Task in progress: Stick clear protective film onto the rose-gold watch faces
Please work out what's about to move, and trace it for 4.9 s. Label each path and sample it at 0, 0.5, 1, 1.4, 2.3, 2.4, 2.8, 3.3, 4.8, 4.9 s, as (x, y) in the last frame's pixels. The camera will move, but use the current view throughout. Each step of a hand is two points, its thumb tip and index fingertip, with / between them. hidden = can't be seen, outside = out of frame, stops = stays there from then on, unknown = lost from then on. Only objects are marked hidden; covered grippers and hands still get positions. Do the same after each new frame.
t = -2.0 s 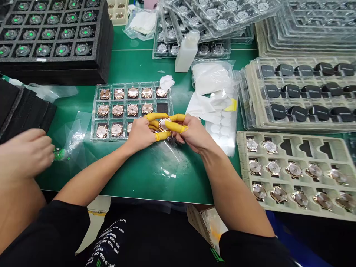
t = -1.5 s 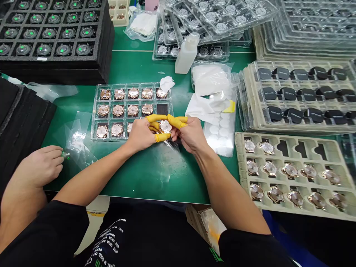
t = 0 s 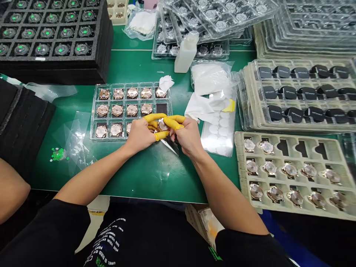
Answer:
rose-gold watch case: (162, 125) (163, 125) (169, 106) (160, 108) stops
rose-gold watch case: (146, 109) (146, 109) (146, 109) (146, 109) (174, 127) (169, 130) (166, 130) (163, 122) (162, 126) (164, 127)
left hand: (167, 136)/(166, 117) (168, 135)/(166, 117) (173, 141)/(169, 133) (173, 149)/(176, 146) (170, 139)/(164, 115) (170, 141)/(166, 117) (168, 140)/(168, 122) (168, 134)/(163, 115) (167, 139)/(167, 122) (167, 139)/(167, 121)
right hand: (163, 121)/(164, 124) (161, 121)/(165, 124) (170, 106)/(170, 102) (156, 105)/(156, 102) (173, 118)/(176, 115) (164, 127)/(169, 123) (158, 129)/(165, 122) (190, 113)/(189, 112) (166, 127)/(166, 127) (166, 127)/(166, 127)

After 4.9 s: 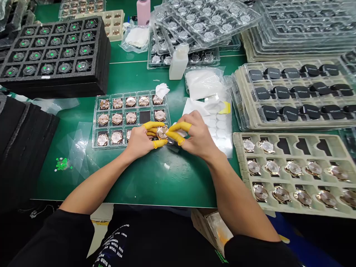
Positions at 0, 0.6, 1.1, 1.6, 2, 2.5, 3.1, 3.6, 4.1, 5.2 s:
rose-gold watch case: (162, 133) (163, 138) (165, 143) (162, 134) (162, 134) (162, 134) (163, 134) (162, 132) (164, 131) (144, 120)
left hand: (166, 144)/(165, 126) (162, 144)/(165, 132) (164, 148)/(168, 137) (167, 146)/(165, 126) (167, 146)/(165, 127) (167, 147)/(165, 128) (167, 145)/(165, 127) (166, 145)/(165, 127) (165, 143)/(164, 121) (146, 124)/(139, 112)
right hand: (163, 132)/(164, 132) (171, 136)/(168, 126) (177, 124)/(179, 125) (163, 134)/(167, 134) (165, 133)/(166, 133) (164, 133)/(166, 134) (184, 114)/(185, 115) (157, 135)/(161, 135) (162, 129)/(167, 119) (158, 129)/(160, 121)

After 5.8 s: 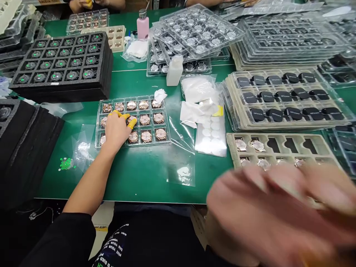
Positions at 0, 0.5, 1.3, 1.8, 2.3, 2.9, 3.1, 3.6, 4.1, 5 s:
rose-gold watch case: (131, 121) (129, 118) (155, 125) (155, 125) (158, 127) (156, 126) (156, 126) (157, 126) (157, 128) (157, 133)
nearly empty clear film sheet: (181, 169) (181, 169) (175, 167) (178, 159) (238, 229) hidden hidden hidden hidden hidden
clear sheet of round protective films: hidden hidden hidden hidden hidden (211, 136) (212, 132) (221, 111) (250, 174) (157, 176)
left hand: (133, 121)/(129, 118) (141, 117)/(137, 110) (161, 133)/(155, 118) (161, 134)/(155, 119) (163, 137)/(158, 121) (162, 136)/(157, 120) (162, 137)/(157, 120) (162, 138)/(157, 120) (162, 141)/(158, 122) (161, 145)/(159, 126)

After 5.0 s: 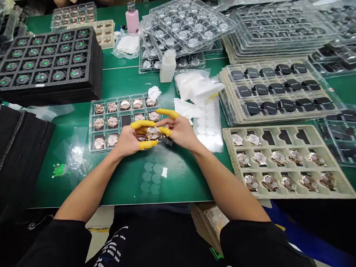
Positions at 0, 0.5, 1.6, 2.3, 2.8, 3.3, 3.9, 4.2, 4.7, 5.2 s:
small white wiping cloth: (185, 108) (183, 110) (171, 59) (170, 59) (173, 48) (151, 132) (153, 132) (160, 136) (161, 135) (174, 124)
right hand: (154, 129)/(154, 114) (182, 115)/(181, 110) (178, 40)/(180, 38) (168, 52)/(175, 50) (168, 45)/(173, 45) (156, 130)/(154, 128) (156, 131)/(154, 130) (155, 134)/(155, 133) (155, 133)/(155, 133) (169, 119)/(170, 117)

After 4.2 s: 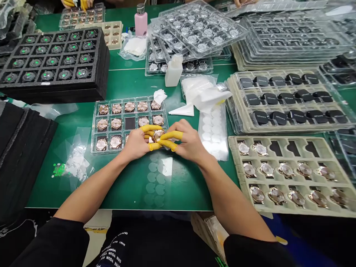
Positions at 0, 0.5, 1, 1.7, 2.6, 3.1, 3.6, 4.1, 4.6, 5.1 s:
rose-gold watch case: (159, 136) (159, 136) (159, 135) (156, 135) (152, 134) (155, 137) (147, 127) (152, 132) (156, 136) (157, 137)
clear sheet of round protective films: (158, 182) (158, 182) (158, 182) (158, 182) (158, 182) (168, 179) (159, 180) stops
small white wiping cloth: (166, 141) (167, 140) (180, 129) (188, 129) stops
left hand: (163, 148)/(161, 129) (164, 147)/(162, 128) (164, 146)/(160, 128) (161, 144)/(157, 129) (159, 148)/(151, 126) (159, 154)/(152, 128) (156, 142)/(146, 119) (160, 145)/(153, 124) (159, 145)/(157, 130) (158, 145)/(158, 131)
right hand: (160, 138)/(159, 137) (160, 137)/(159, 137) (175, 123)/(176, 121) (171, 131)/(172, 122) (172, 126)/(161, 122) (158, 151)/(151, 128) (155, 144)/(160, 128) (167, 137)/(169, 123) (162, 137)/(166, 122) (166, 137)/(167, 136)

